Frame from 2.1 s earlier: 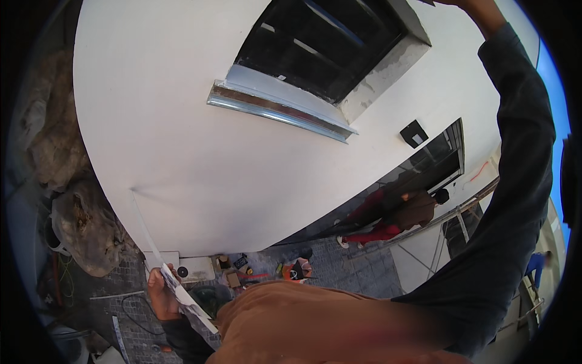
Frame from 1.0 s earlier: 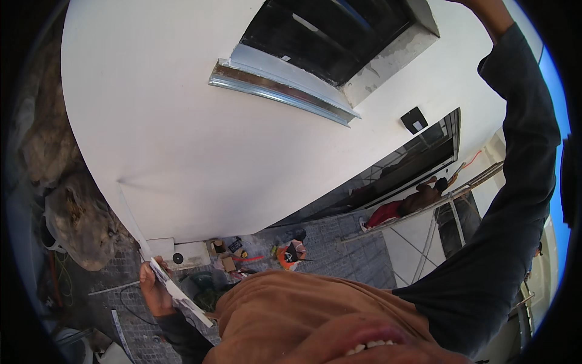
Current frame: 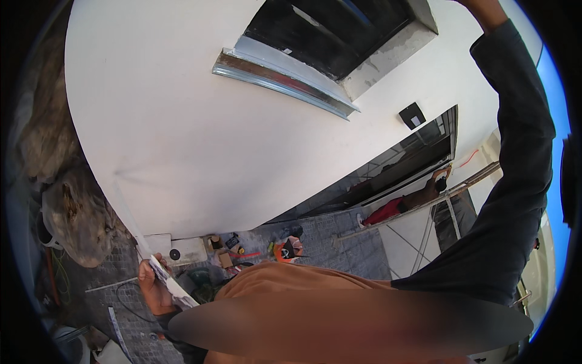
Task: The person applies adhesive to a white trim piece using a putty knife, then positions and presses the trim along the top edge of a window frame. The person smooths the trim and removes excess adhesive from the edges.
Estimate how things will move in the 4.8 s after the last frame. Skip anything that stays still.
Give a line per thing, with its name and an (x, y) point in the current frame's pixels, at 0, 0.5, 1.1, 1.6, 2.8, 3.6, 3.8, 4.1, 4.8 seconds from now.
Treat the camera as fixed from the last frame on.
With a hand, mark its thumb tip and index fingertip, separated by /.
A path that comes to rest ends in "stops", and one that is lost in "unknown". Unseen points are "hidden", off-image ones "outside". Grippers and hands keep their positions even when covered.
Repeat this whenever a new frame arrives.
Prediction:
white trim strip: (135, 231) (152, 228) (153, 226) (151, 224) (152, 226) (154, 233) (151, 231) (149, 239) (129, 274)
metal putty blade with adhesive blob: (175, 287) (190, 290) (191, 289) (186, 284) (190, 296) (191, 301) (189, 297) (188, 301) (179, 329)
metal putty blade: hidden hidden hidden hidden outside (468, 19) (472, 23) (479, 30) (417, 19)
left hand: (144, 267)/(153, 259) (157, 263)/(164, 262) (159, 265)/(163, 267) (158, 262)/(164, 262) (159, 268)/(165, 269) (159, 273)/(165, 274) (159, 272)/(164, 274) (158, 275)/(164, 276) (145, 318)/(145, 302)
right hand: outside outside outside outside outside outside outside (478, 22)/(479, 3) (428, 35)/(429, 30)

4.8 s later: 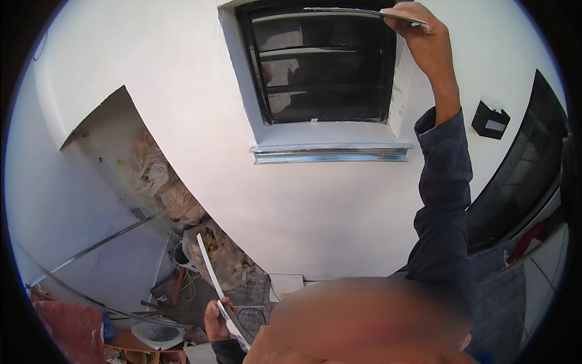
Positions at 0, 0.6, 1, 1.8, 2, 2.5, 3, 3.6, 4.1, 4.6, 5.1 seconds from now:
white trim strip: (216, 282) (213, 287) (204, 280) (188, 274) (186, 286) (180, 281) (179, 272) (195, 212) (263, 208) (276, 186) (336, 136)
metal putty blade with adhesive blob: (234, 325) (235, 332) (229, 329) (223, 332) (220, 338) (211, 335) (213, 334) (239, 250) (301, 278) (313, 282) (273, 272)
metal putty blade: (364, 12) (307, 12) (270, 17) outside outside outside (325, 39) (319, 262) (346, 261) (320, 239) (392, 205)
left hand: (212, 307)/(221, 301) (212, 313)/(221, 311) (204, 312)/(211, 310) (193, 311)/(200, 309) (192, 319)/(198, 318) (184, 317)/(193, 314) (184, 314)/(192, 310) (201, 226)/(213, 223) (282, 252)/(289, 254) (305, 262)/(306, 260) (242, 252)/(251, 257)
right hand: (394, 15)/(388, 8) outside (307, 11)/(305, 9) outside (359, 14)/(358, 13) outside (358, 50)/(351, 43) (318, 233)/(312, 230) (300, 229)/(293, 237) (279, 207)/(275, 208) (337, 141)/(334, 156)

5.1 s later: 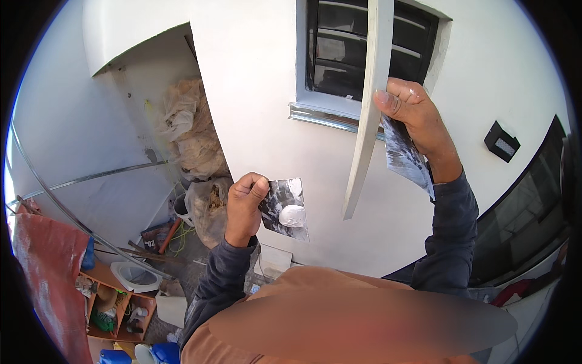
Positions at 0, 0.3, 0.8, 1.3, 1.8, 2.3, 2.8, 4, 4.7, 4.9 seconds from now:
white trim strip: (374, 91) (347, 134) (293, 186) (263, 204) (246, 190) (271, 192) (249, 196) (177, 222) (154, 213) (184, 206)
metal putty blade with adhesive blob: (285, 208) (270, 202) (238, 199) (234, 214) (247, 210) (251, 231) (230, 229) (191, 231) (168, 237) (188, 247)
metal putty blade: (406, 155) (393, 178) (316, 167) (303, 210) (314, 244) (323, 216) (323, 261) (228, 216) (246, 208) (233, 196)
left hand: (264, 180)/(269, 189) (258, 157)/(267, 149) (242, 158)/(261, 161) (233, 201)/(235, 206) (222, 204)/(224, 201) (227, 210)/(234, 205) (203, 209)/(209, 207) (157, 228)/(167, 223) (136, 242)/(139, 237) (154, 244)/(155, 237)
right hand: (375, 92)/(368, 109) (355, 129)/(352, 152) (284, 151)/(269, 155) (276, 196)/(264, 207) (293, 205)/(285, 215) (312, 182)/(300, 178) (306, 234)/(305, 234) (232, 233)/(223, 230) (248, 211)/(239, 204) (241, 183)/(228, 176)

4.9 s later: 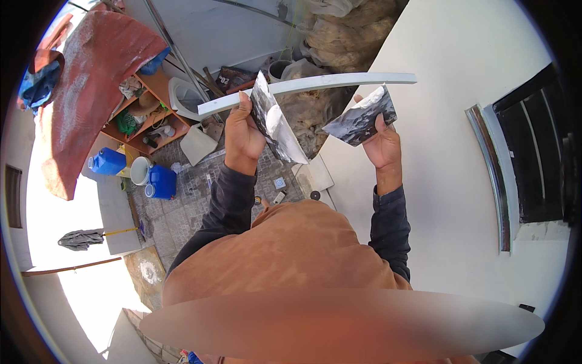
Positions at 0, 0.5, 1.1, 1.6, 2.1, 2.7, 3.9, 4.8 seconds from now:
white trim strip: (305, 84) (326, 87) (354, 112) (361, 125) (374, 108) (391, 106) (377, 129) (383, 125)
metal putty blade with adhesive blob: (275, 124) (281, 160) (262, 148) (321, 153) (343, 138) (338, 142) (327, 165) (325, 168)
metal putty blade: (362, 117) (365, 88) (373, 83) (374, 86) (374, 84) (384, 81) (394, 94) (387, 91)
left hand: (240, 97)/(247, 90) (254, 128)/(261, 126) (271, 108)/(293, 110) (347, 113)/(359, 119) (351, 100)/(363, 106) (359, 103)/(380, 95) (358, 126)/(377, 135) (360, 118)/(367, 127)
right hand: (381, 116)/(372, 96) (387, 87)/(378, 68) (387, 76)/(368, 63) (377, 85)/(363, 77) (375, 90)/(362, 80) (373, 98)/(363, 80) (397, 90)/(377, 75) (385, 93)/(371, 70)

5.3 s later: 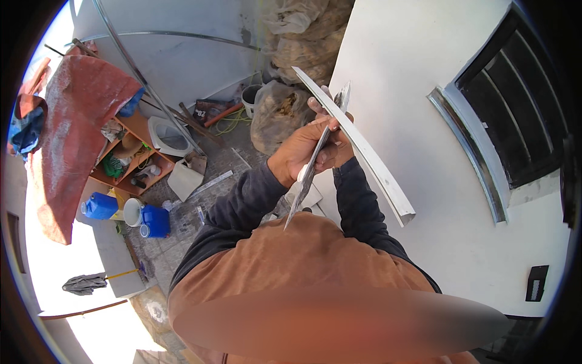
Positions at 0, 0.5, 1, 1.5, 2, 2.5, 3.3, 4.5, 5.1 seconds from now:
white trim strip: (348, 127) (291, 125) outside outside hidden hidden hidden outside (319, 109)
metal putty blade with adhesive blob: (305, 177) (268, 171) (340, 4) hidden (507, 22) hidden hidden (376, 76) (362, 135)
metal putty blade: (342, 98) (354, 125) (351, 158) (365, 176) (366, 188) (378, 208) (372, 207) (437, 168) (434, 124)
left hand: (330, 118)/(337, 130) (278, 119)/(306, 123) outside unknown
right hand: (338, 112)/(326, 94) (365, 127)/(362, 114) (356, 156)/(355, 144) (370, 175)/(371, 162) (373, 186)/(377, 167) (384, 207)/(386, 189) (381, 203)/(382, 186) (444, 176)/(446, 163) (434, 132)/(438, 121)

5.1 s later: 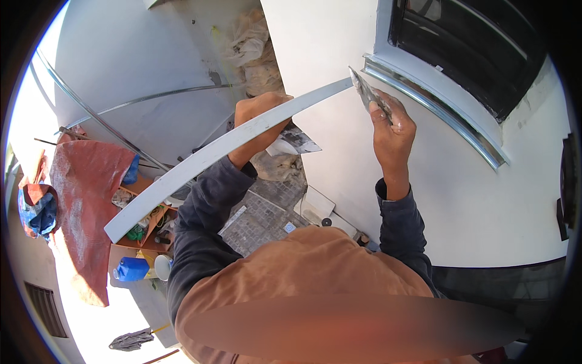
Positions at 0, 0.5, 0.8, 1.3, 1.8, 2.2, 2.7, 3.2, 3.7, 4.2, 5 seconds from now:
white trim strip: (244, 135) (237, 146) (244, 151) (243, 156) (244, 157) (250, 156) (246, 156) (254, 157) (270, 138) (287, 125) (278, 119)
metal putty blade with adhesive blob: (294, 140) (287, 153) (286, 154) (289, 151) (291, 147) (290, 147) (286, 147) (283, 133) (290, 113) hidden hidden
metal putty blade: (368, 95) (345, 112) (362, 114) (340, 116) (340, 121) (342, 124) (330, 131) (306, 144) (298, 173) (308, 181) (291, 186)
left hand: (292, 109)/(291, 103) (286, 118)/(287, 111) (282, 123)/(285, 114) (281, 124)/(285, 116) (285, 119)/(284, 111) (282, 121)/(284, 112) (281, 120)/(282, 111) (287, 111)/(282, 101) (279, 95)/(272, 88) (272, 85)/(265, 78) (266, 86)/(257, 81)
right hand: (371, 103)/(373, 90) (354, 129)/(349, 109) (365, 130)/(362, 111) (348, 134)/(341, 116) (346, 139)/(339, 117) (349, 139)/(343, 120) (340, 142)/(330, 125) (320, 163)/(304, 143) (309, 185)/(295, 169) (317, 199)/(303, 184) (301, 206)/(291, 202)

